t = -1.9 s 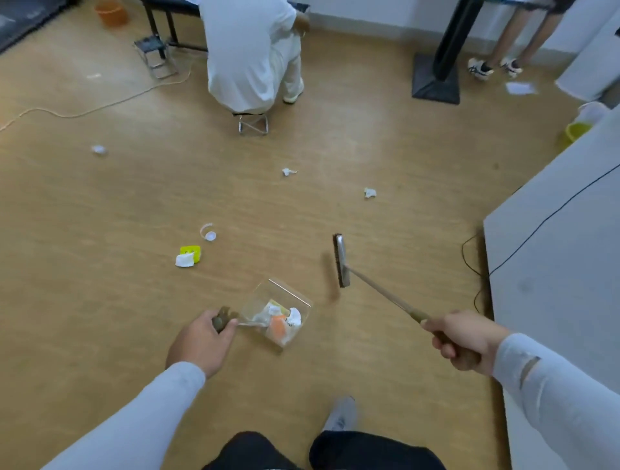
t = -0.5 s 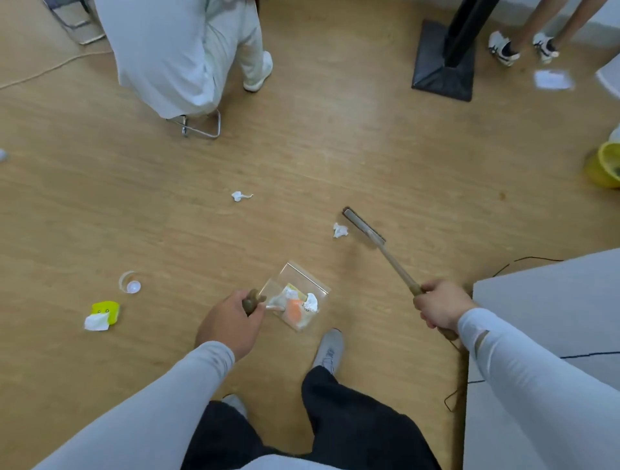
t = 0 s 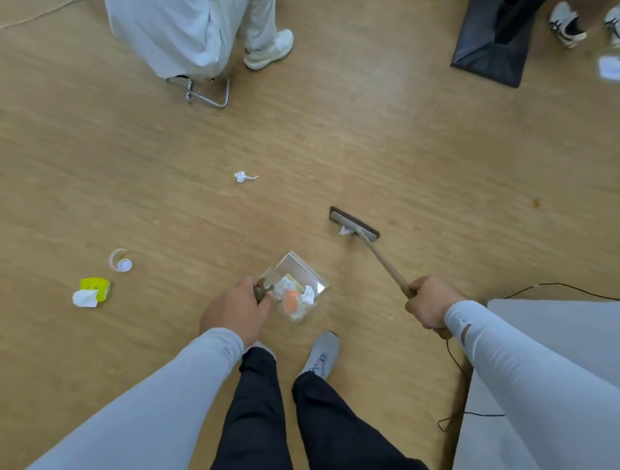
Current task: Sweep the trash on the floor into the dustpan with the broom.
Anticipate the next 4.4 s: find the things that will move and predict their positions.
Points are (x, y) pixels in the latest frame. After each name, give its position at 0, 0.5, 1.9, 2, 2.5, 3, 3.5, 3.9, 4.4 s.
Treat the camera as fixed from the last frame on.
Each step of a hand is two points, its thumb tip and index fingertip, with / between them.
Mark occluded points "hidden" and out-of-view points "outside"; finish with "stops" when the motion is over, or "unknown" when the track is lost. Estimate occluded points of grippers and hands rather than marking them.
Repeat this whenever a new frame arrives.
broom with wooden grip: (385, 262) (374, 267) (217, 121) (210, 114) (215, 132) (196, 146) (62, 183) outside outside
clear long-handled dustpan: (294, 287) (284, 283) (156, 204) (156, 198) (144, 187) (139, 197) (44, 272) outside outside
white paper scrap with twisted tail: (242, 176) (242, 176) (242, 176) (242, 176) (133, 189) (113, 211) hidden hidden hidden
clear plastic cup with white base: (120, 261) (120, 261) (120, 261) (120, 261) (120, 261) (120, 261) (120, 261) (120, 261) outside
orange wrapper: (291, 301) (280, 300) (159, 217) (159, 211) (147, 194) (106, 234) (55, 284) outside outside
crumpled white tissue: (308, 295) (297, 292) (172, 204) (172, 198) (159, 185) (155, 198) (64, 263) outside outside
left hand: (270, 289)/(261, 291) (266, 286)/(258, 289) (141, 214)/(138, 221) (142, 207)/(137, 217) (138, 198)/(135, 211) (139, 205)/(136, 218) (9, 298)/(17, 308) outside outside
right hand: (419, 309)/(408, 307) (422, 307)/(411, 286) (257, 131)/(252, 130) (249, 121)/(242, 119) (274, 99)/(268, 105) (241, 148)/(231, 145) (112, 173)/(121, 170) (17, 189)/(30, 190) outside/(15, 211)

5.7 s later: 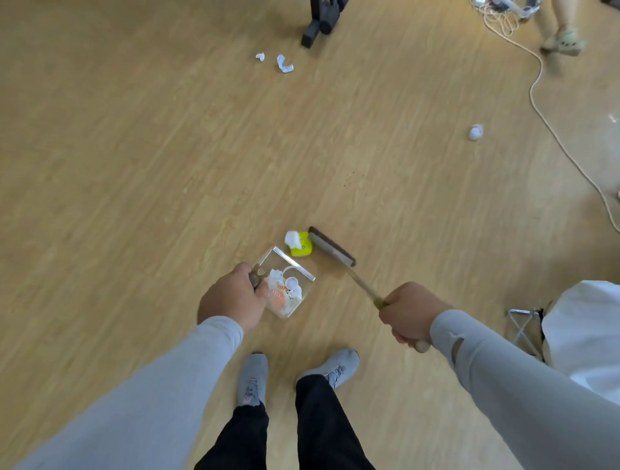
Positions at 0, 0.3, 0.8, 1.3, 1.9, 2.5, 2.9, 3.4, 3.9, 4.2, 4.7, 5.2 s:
broom with wooden grip: (361, 284) (367, 278) (431, 271) (596, 283) (616, 154) outside outside (617, 57) (612, 46) (615, 38) outside outside
clear long-handled dustpan: (284, 282) (284, 285) (313, 282) (433, 251) (494, 148) (553, 73) (580, 54) (553, 54) (547, 49) (548, 47) (512, 12) outside
clear plastic cup with white base: (292, 279) (293, 282) (326, 282) (447, 252) (505, 150) (563, 75) (588, 55) (561, 55) (555, 50) (557, 49) (521, 11) outside
yellow tissue pack with white tissue: (299, 243) (273, 269) (305, 265) (427, 229) (489, 132) (550, 59) (575, 42) (549, 44) (543, 39) (544, 37) (504, 0) outside
small translucent plastic cup: (476, 132) (476, 132) (476, 132) (476, 132) (476, 132) (476, 132) (476, 132) (585, 36) hidden hidden hidden hidden
orange wrapper: (279, 296) (279, 300) (309, 300) (424, 267) (487, 161) (549, 83) (578, 62) (552, 60) (547, 55) (547, 55) (515, 23) outside
crumpled white tissue: (295, 293) (297, 295) (328, 297) (446, 267) (504, 161) (563, 83) (589, 62) (562, 61) (557, 56) (558, 55) (525, 18) outside
left hand: (262, 276)/(253, 276) (262, 281)/(253, 279) (285, 276)/(272, 281) (404, 221)/(385, 219) (474, 123)/(458, 126) (536, 58)/(524, 62) (563, 48)/(556, 50) (542, 50)/(530, 54) (546, 46)/(527, 53) (539, 43)/(524, 50) (493, 4)/(476, 13) outside
right hand: (396, 315)/(394, 326) (435, 311)/(420, 306) (485, 329)/(473, 326) outside outside outside outside outside outside outside outside/(599, 6) outside

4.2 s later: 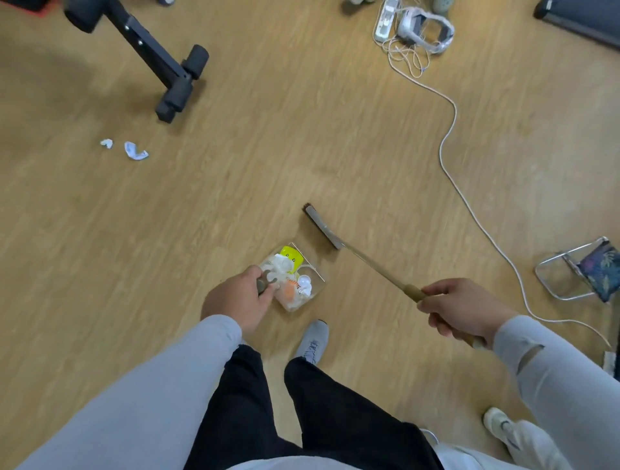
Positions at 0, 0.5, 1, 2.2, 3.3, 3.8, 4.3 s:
broom with wooden grip: (376, 266) (259, 225) (45, 196) outside outside outside outside
clear long-handled dustpan: (292, 276) (179, 288) outside outside outside outside outside
clear plastic cup with white base: (305, 277) (195, 283) outside outside outside hidden hidden
yellow tissue pack with white tissue: (289, 259) (165, 271) outside outside outside outside outside
curved bluish-white paper scrap: (135, 152) (135, 152) (135, 152) (135, 152) outside outside outside
orange wrapper: (289, 290) (182, 308) outside outside outside outside outside
crumpled white tissue: (304, 289) (200, 295) outside outside outside hidden hidden
left hand: (271, 281)/(259, 282) (128, 299)/(119, 300) outside outside outside outside outside
right hand: (424, 308)/(420, 303) (304, 249)/(313, 264) (95, 212)/(94, 206) (5, 59)/(5, 67) outside outside outside

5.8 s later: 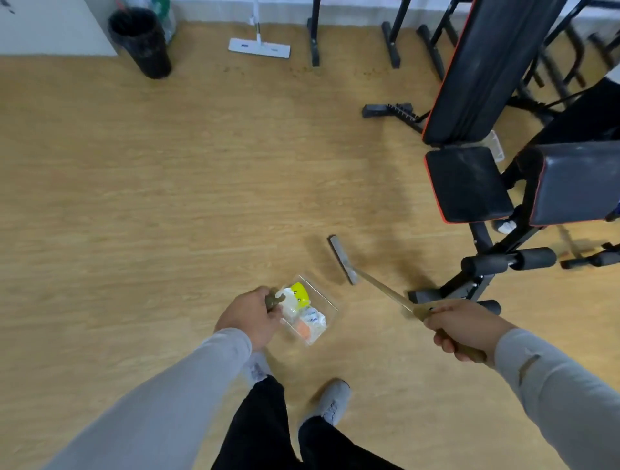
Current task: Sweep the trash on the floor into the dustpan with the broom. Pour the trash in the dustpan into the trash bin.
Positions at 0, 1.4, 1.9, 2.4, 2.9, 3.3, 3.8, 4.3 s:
broom with wooden grip: (385, 290) (196, 33) outside outside outside outside outside outside
clear long-handled dustpan: (305, 309) (104, 44) outside outside outside outside outside outside
yellow tissue pack with white tissue: (297, 296) (92, 32) outside outside outside outside outside outside
curved bluish-white paper scrap: (313, 317) (140, 87) (97, 23) outside outside outside outside outside
orange wrapper: (302, 329) (113, 59) outside outside outside outside outside outside
left hand: (277, 304)/(272, 307) (56, 45)/(52, 52) outside outside outside outside outside outside
right hand: (432, 326)/(431, 330) (226, 47)/(226, 48) outside outside outside outside outside outside

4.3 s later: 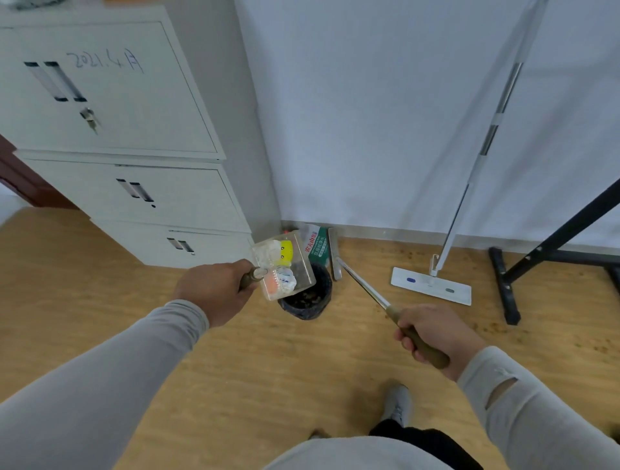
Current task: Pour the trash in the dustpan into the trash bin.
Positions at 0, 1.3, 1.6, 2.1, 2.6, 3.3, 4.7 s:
broom with wooden grip: (368, 288) (365, 307) (362, 308) (360, 308) (360, 312) (364, 312) (389, 333)
clear long-handled dustpan: (283, 266) (282, 269) (282, 267) (278, 266) (280, 266) (281, 266) (307, 275)
curved bluish-white paper scrap: (285, 279) (299, 284) hidden hidden hidden hidden hidden
orange wrapper: (271, 284) (276, 274) (276, 271) (274, 269) (275, 269) (277, 266) (327, 308)
crumpled white tissue: hidden (285, 292) (283, 287) (280, 287) (283, 287) (283, 288) (304, 300)
left hand: (255, 276)/(249, 273) (269, 312)/(268, 306) (268, 311)/(267, 305) (262, 312)/(263, 304) (261, 313)/(264, 304) (262, 314)/(267, 307) (273, 337)/(284, 333)
right hand: (401, 325)/(393, 323) (390, 343)/(384, 341) (388, 345)/(382, 343) (387, 346)/(380, 344) (387, 348)/(381, 345) (389, 350)/(384, 348) (408, 371)/(399, 371)

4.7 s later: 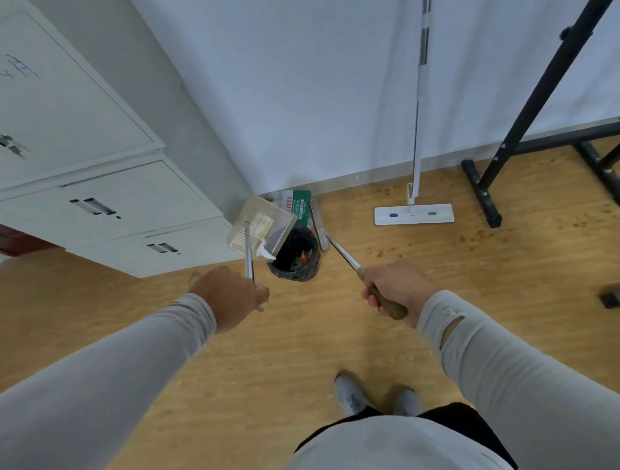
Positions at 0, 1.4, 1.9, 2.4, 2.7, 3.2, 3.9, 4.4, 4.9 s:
broom with wooden grip: (346, 256) (365, 265) (369, 264) (374, 261) (377, 259) (370, 263) (349, 266) (356, 264) (354, 278)
clear long-handled dustpan: (262, 229) (277, 224) (274, 229) (279, 224) (282, 229) (273, 237) (250, 231) (244, 227) (249, 230)
crumpled white tissue: (265, 253) (283, 249) (291, 257) (296, 252) (306, 252) (298, 258) (277, 259) (270, 255) hidden
left hand: (245, 293)/(256, 288) (256, 286)/(272, 286) (252, 290)/(271, 285) (258, 287)/(274, 284) (263, 286)/(270, 280) (258, 283)/(269, 277) (241, 275)/(252, 271) (230, 271)/(244, 270) (245, 275)/(253, 271)
right hand: (369, 283)/(363, 286) (389, 296)/(379, 297) (392, 293)/(384, 295) (398, 292)/(392, 293) (405, 292)/(396, 294) (399, 296)/(390, 297) (418, 318)/(400, 314) (423, 316)/(398, 302) (419, 321)/(404, 318)

